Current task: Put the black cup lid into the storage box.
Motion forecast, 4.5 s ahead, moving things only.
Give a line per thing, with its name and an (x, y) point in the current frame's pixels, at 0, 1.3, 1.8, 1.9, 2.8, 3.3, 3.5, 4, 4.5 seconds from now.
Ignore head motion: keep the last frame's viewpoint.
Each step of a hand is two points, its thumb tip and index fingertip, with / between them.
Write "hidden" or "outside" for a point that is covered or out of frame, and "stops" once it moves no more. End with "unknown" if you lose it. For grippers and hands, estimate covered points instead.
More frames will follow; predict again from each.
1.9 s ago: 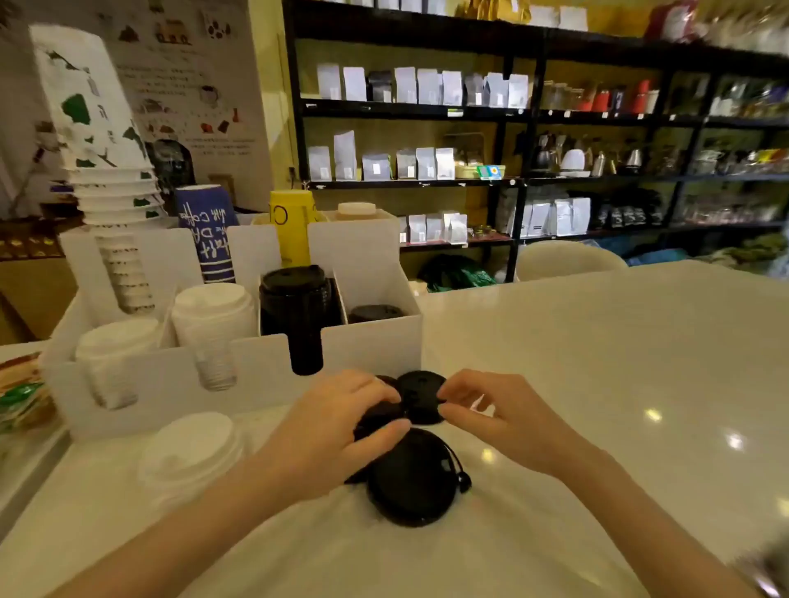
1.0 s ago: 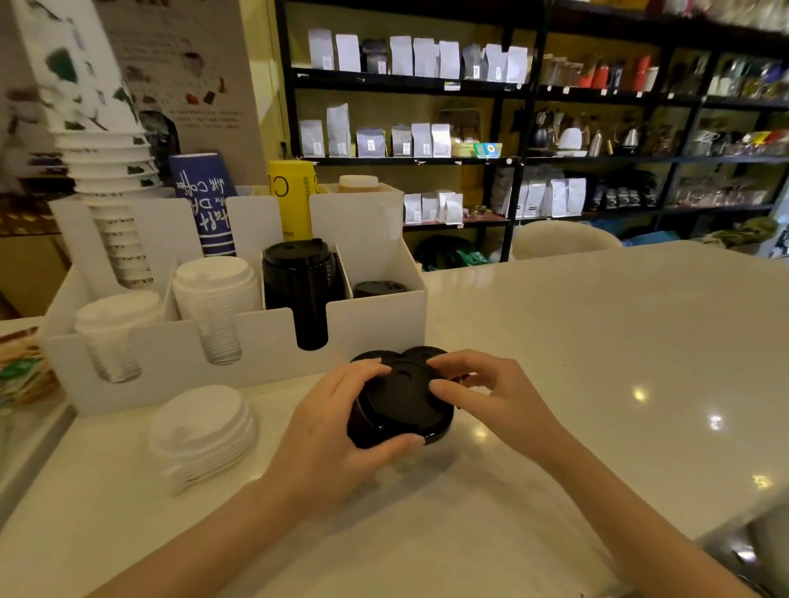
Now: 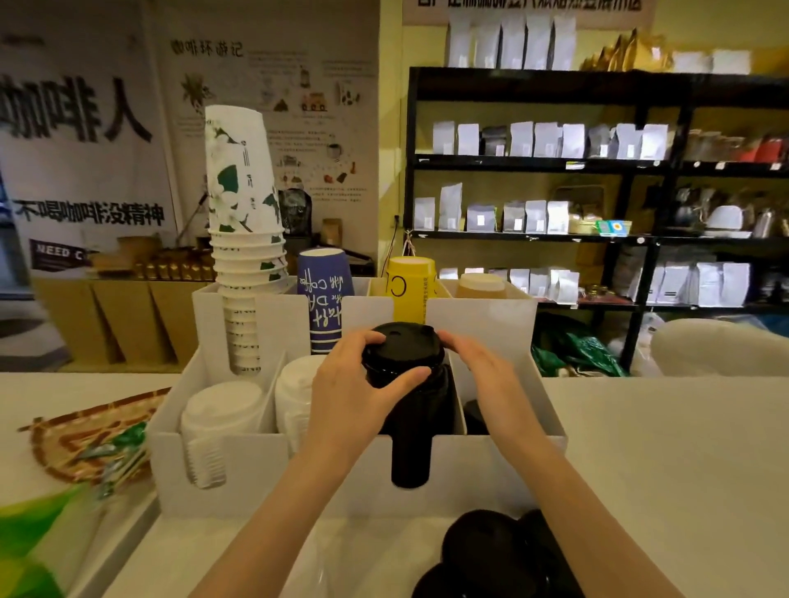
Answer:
black cup lid: (403, 344) (410, 362) (411, 373) (411, 373) (411, 373) hidden hidden hidden hidden
black cup lid: (487, 549) (487, 549) (487, 549) (487, 549) (498, 524) (457, 380) (430, 354) (409, 357) (409, 361)
left hand: (426, 369)/(390, 331) (425, 378)/(399, 345) (511, 474)/(502, 430) (524, 514)/(507, 454) (513, 571)/(495, 478) (474, 415)/(432, 346) (444, 376)/(407, 327) (425, 369)/(406, 339) (423, 374)/(404, 346)
right hand: (455, 341)/(428, 332) (452, 362)/(429, 347) (524, 434)/(520, 402) (555, 462)/(537, 444) (583, 514)/(538, 509) (539, 369)/(486, 355) (489, 333)/(458, 330) (465, 340)/(431, 331) (457, 356)/(432, 340)

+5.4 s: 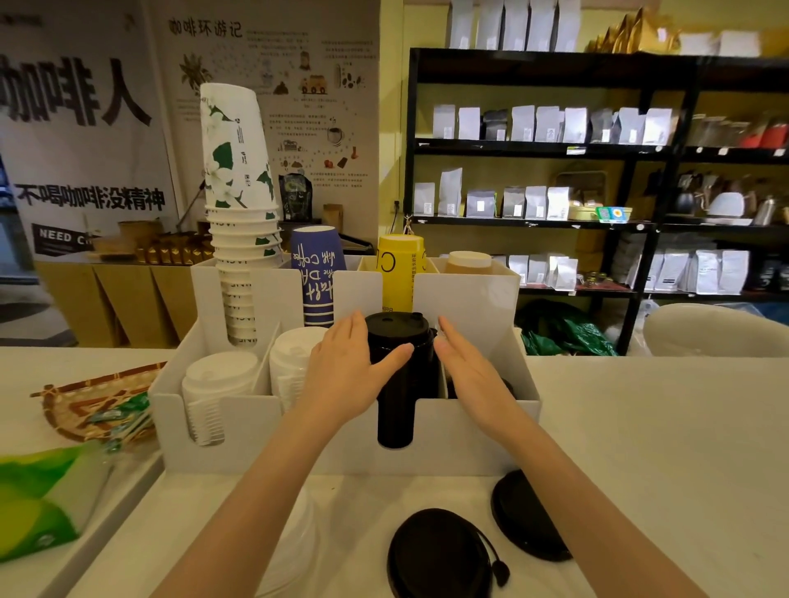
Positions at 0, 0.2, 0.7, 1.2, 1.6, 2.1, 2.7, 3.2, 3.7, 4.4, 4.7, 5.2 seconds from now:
black cup lid: (439, 560) (439, 560) (439, 560) (438, 548) (442, 520) (427, 369) (400, 322) (396, 326) (403, 323) (393, 325) stops
black cup lid: (529, 515) (529, 515) (529, 515) (529, 515) (529, 515) (529, 515) (529, 515) (529, 515) (529, 515) (529, 515) (549, 519) (555, 502)
left hand: (408, 342)/(368, 314) (403, 341)/(384, 305) (432, 489)/(441, 457) outside/(441, 502) (457, 585)/(447, 482) (460, 407)/(427, 341) (425, 330)/(390, 297) (411, 333)/(388, 303) (413, 330)/(387, 299) (540, 458)/(532, 422) (551, 532)/(529, 471) (567, 534)/(543, 463)
right hand: (435, 336)/(439, 309) (457, 368)/(459, 333) (474, 582)/(489, 495) outside/(477, 536) (480, 573)/(469, 512) (464, 382)/(435, 353) (433, 320)/(419, 300) (426, 331)/(418, 308) (438, 353)/(432, 321) (584, 518)/(596, 461) (569, 535)/(571, 492) (596, 497)/(575, 468)

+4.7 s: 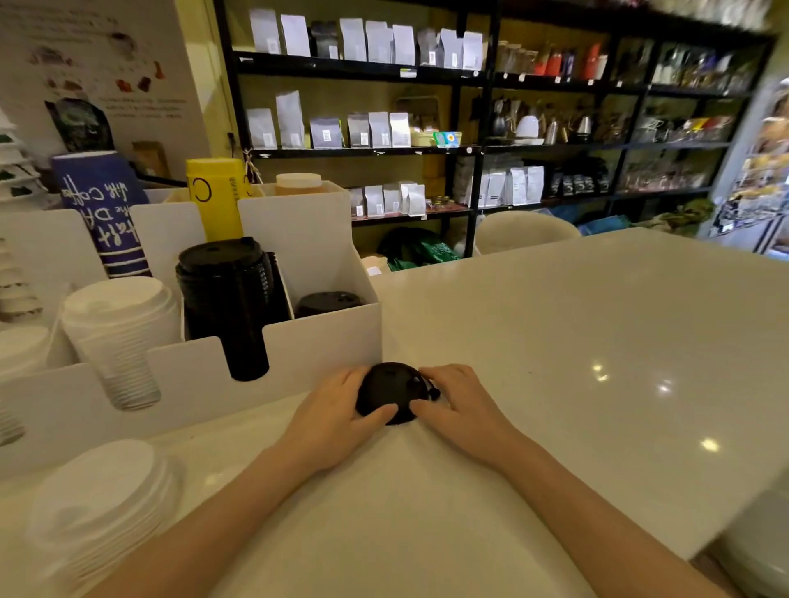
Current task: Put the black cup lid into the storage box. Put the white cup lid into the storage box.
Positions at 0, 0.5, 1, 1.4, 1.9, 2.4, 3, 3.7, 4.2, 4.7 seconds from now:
black cup lid: (394, 392) (394, 376) (331, 257) (222, 220) (217, 243) (219, 246) (225, 249) (222, 249) stops
stack of white cup lids: (101, 509) (101, 509) (101, 509) (101, 509) (101, 509) (101, 509) (101, 509) (101, 509) (101, 509) (75, 519)
left hand: (397, 401)/(379, 362) (405, 397)/(386, 351) (345, 279)/(314, 230) (237, 235)/(202, 192) (231, 256)/(199, 222) (236, 255)/(201, 223) (245, 258)/(202, 231) (244, 262)/(210, 227) (37, 357)/(47, 335) (99, 542)/(65, 450)
right hand: (412, 398)/(413, 368) (425, 363)/(410, 347) (385, 235)/(361, 221) (283, 209)/(254, 202) (263, 229)/(233, 237) (268, 235)/(244, 236) (263, 233)/(240, 238) (250, 244)/(254, 213) (159, 405)/(152, 327) (103, 571)/(135, 438)

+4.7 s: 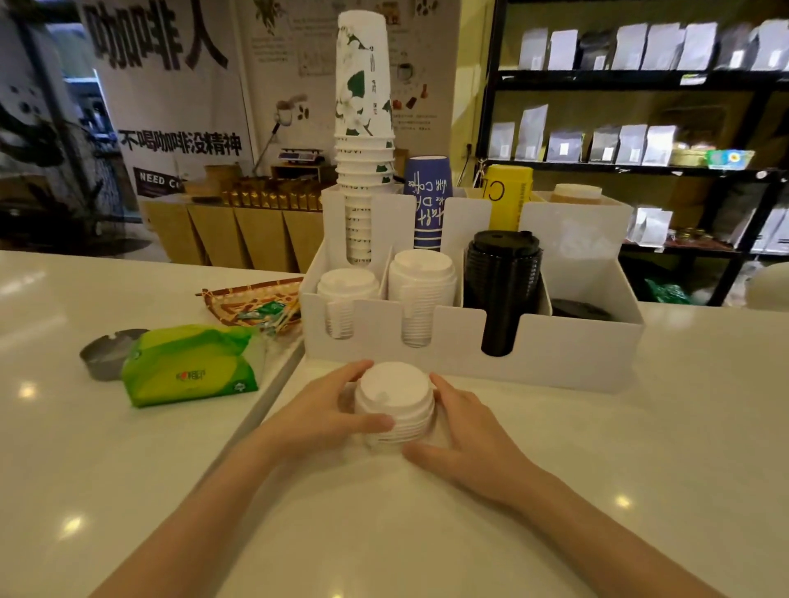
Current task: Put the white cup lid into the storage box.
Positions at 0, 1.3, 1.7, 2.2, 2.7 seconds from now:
stack of white cup lids: (394, 401) (359, 209) (348, 234) (348, 251) (348, 258)
left hand: (399, 423)/(379, 356) (362, 244)/(332, 197) (352, 263)/(326, 220) (353, 278)/(332, 241) (353, 286)/(334, 250)
right hand: (400, 443)/(422, 365) (376, 231)/(378, 198) (357, 236)/(358, 235) (361, 247)/(371, 252) (364, 254)/(369, 261)

